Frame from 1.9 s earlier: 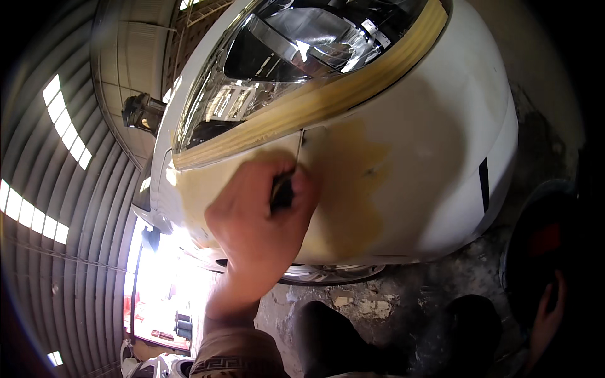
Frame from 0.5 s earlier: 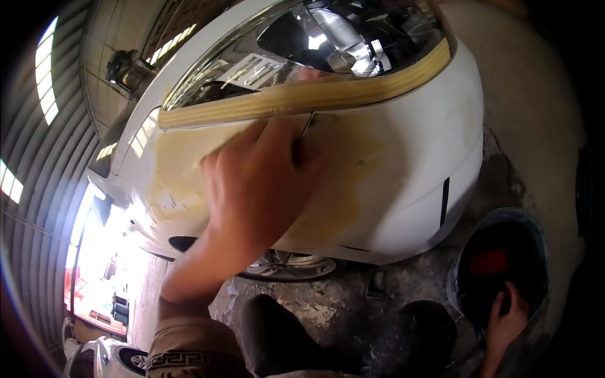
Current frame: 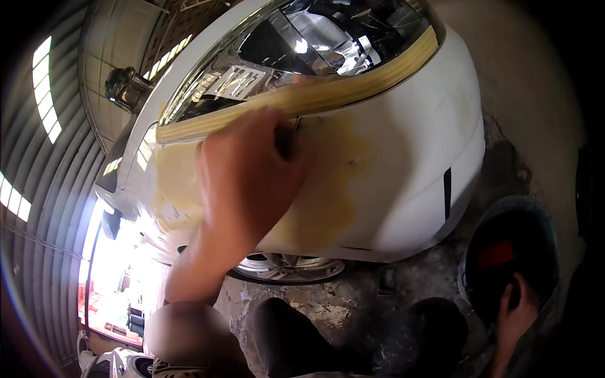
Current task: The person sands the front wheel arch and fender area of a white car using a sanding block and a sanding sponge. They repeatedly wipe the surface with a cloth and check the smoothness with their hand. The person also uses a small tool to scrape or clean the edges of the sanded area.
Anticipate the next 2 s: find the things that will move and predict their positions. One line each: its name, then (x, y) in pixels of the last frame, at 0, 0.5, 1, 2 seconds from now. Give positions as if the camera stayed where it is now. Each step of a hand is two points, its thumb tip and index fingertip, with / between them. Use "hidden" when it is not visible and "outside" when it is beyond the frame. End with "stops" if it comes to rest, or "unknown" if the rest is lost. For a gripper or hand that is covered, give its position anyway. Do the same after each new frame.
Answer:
black sandpaper sanding block: (283, 140) (274, 154) (278, 134) (250, 224)
left hand: (299, 142)/(280, 141) (292, 141)/(278, 139) (290, 138)/(280, 134) (271, 199)/(262, 196)

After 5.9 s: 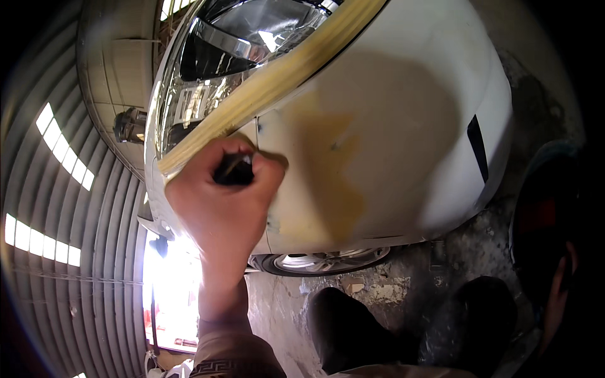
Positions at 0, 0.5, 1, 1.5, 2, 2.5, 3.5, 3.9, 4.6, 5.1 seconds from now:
black sandpaper sanding block: (234, 169) (228, 145) (239, 185) (280, 203) (221, 222) (422, 234) (553, 214) hidden hidden (578, 219)
left hand: (256, 137)/(249, 138) (252, 129)/(242, 127) (260, 171)/(249, 168) (305, 192)/(264, 119) (239, 202)/(206, 171) (446, 240)/(441, 218) (545, 248)/(549, 186) (501, 276)/(516, 245) (474, 264)/(486, 243) (546, 192)/(552, 206)

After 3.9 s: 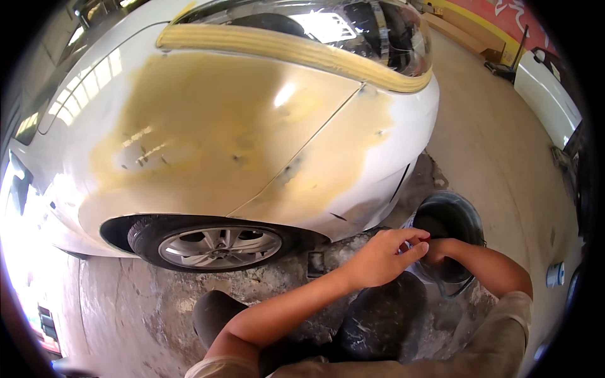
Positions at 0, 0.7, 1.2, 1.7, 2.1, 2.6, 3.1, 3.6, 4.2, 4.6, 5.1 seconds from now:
black sandpaper sanding block: hidden hidden (464, 228) (488, 238) (431, 212) (423, 213) (494, 111) (291, 124) (311, 96) (304, 101) (307, 93)
blue-gray cloth: hidden hidden (446, 234) (450, 185) (312, 40) outside (264, 1) outside stops
left hand: (425, 246)/(425, 234) (394, 248)/(395, 239) (441, 211)/(435, 228) (455, 185)/(450, 168) (302, 47)/(322, 15) outside (256, 11)/outside (260, 0)/outside outside stops
right hand: (429, 261)/(426, 260) (432, 269)/(427, 265) (447, 244)/(447, 221) (474, 239)/(473, 212) (427, 231)/(419, 209) (413, 218)/(417, 202) (460, 121)/(477, 123) (290, 153)/(335, 106) (290, 114)/(346, 86) (287, 107)/(346, 85) (286, 122)/(346, 88)

